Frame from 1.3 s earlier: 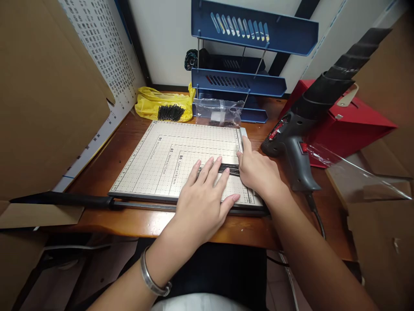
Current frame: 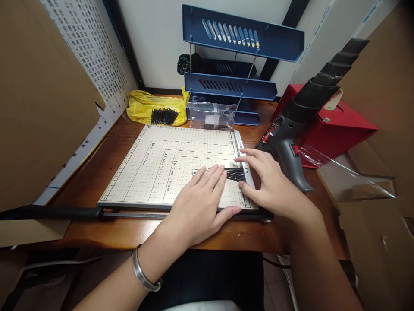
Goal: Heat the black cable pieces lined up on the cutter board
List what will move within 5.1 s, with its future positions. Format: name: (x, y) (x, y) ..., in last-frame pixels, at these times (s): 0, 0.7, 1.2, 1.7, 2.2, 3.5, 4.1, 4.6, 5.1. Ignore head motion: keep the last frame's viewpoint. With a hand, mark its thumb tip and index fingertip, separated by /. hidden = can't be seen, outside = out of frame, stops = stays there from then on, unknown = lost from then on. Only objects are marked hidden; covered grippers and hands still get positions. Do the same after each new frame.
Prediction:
bunch of black cable pieces: (230, 174) (230, 174) (236, 175) (236, 173) (237, 174) (237, 176) stops
left hand: (242, 209)/(227, 172) (242, 211)/(227, 173) (251, 218)/(235, 172) (255, 215)/(235, 173) (256, 214)/(237, 173) unknown
right hand: (243, 180)/(235, 163) (244, 183)/(233, 168) (242, 180)/(235, 167) (246, 183)/(242, 179) (246, 175)/(239, 168) (240, 168)/(237, 173) (241, 169)/(241, 175) (243, 163)/(240, 167) (243, 170)/(241, 172)

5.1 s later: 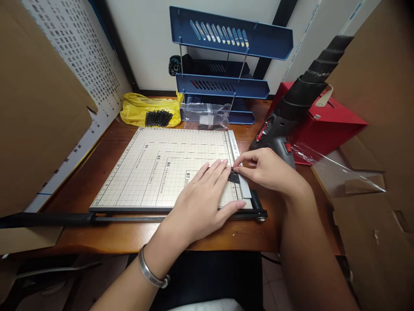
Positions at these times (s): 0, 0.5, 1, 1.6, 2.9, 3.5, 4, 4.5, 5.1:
bunch of black cable pieces: (232, 176) (223, 173) (222, 175) (222, 174) (229, 172) (231, 173) (233, 172) stops
left hand: (244, 201)/(232, 166) (217, 184)/(219, 176) (214, 184)/(217, 165) (212, 186)/(212, 167) (227, 183)/(227, 162) (233, 186)/(229, 163) (235, 187)/(230, 163) (239, 186)/(234, 158) (241, 187)/(232, 163)
right hand: (237, 169)/(234, 172) (238, 171)/(234, 175) (236, 172)/(235, 176) (234, 170)/(233, 174) (238, 172)/(234, 175) (234, 163)/(231, 166) (235, 161)/(234, 165) (239, 152)/(238, 156) (237, 153)/(235, 156)

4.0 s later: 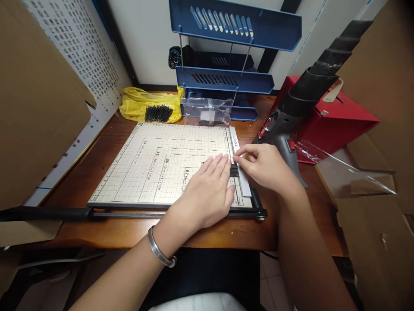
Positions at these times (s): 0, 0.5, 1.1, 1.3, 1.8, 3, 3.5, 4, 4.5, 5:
bunch of black cable pieces: (233, 170) (235, 170) (235, 171) (235, 171) (221, 169) (215, 169) (216, 170) (207, 168) (209, 169) (210, 170)
left hand: (235, 185)/(230, 160) (239, 184)/(234, 155) (241, 185)/(233, 161) (241, 185)/(232, 161) (239, 186)/(233, 161) (203, 175)/(206, 164) (204, 174)/(207, 167) (197, 178)/(198, 160) (208, 180)/(208, 162) (209, 181)/(212, 163)
right hand: (236, 158)/(234, 162) (239, 150)/(239, 153) (238, 150)/(236, 153) (237, 150)/(236, 154) (236, 149)/(235, 154) (228, 155)/(225, 142) (230, 153)/(227, 142) (204, 180)/(212, 158) (208, 182)/(213, 160) (208, 181)/(213, 159)

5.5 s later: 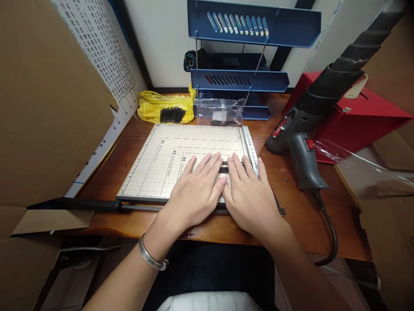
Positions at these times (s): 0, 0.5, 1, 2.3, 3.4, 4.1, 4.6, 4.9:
left hand: (226, 179)/(224, 158) (229, 182)/(224, 161) (231, 183)/(224, 161) (229, 189)/(216, 164) (227, 193)/(218, 170) (227, 193)/(220, 170) (231, 191)/(221, 168) (231, 191)/(219, 165)

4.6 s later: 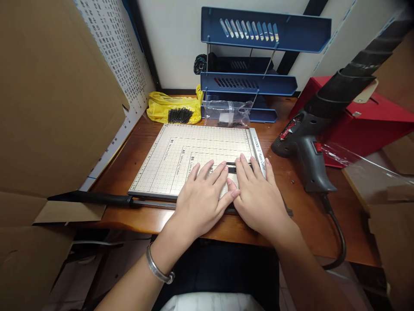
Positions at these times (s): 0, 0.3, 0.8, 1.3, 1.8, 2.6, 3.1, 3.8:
bunch of black cable pieces: (231, 168) (231, 168) (231, 168) (231, 168) (242, 168) stops
left hand: (240, 190)/(229, 167) (240, 189)/(227, 164) (239, 184)/(223, 160) (240, 184)/(226, 160) (235, 180)/(222, 159) (230, 180)/(220, 160) (231, 180)/(221, 161) (229, 179)/(223, 161)
right hand: (233, 180)/(237, 159) (232, 180)/(237, 159) (232, 180)/(236, 159) (232, 180)/(237, 159) (256, 171)/(268, 143) (318, 144)/(306, 148) (319, 141)/(312, 148) (348, 107)/(299, 97)

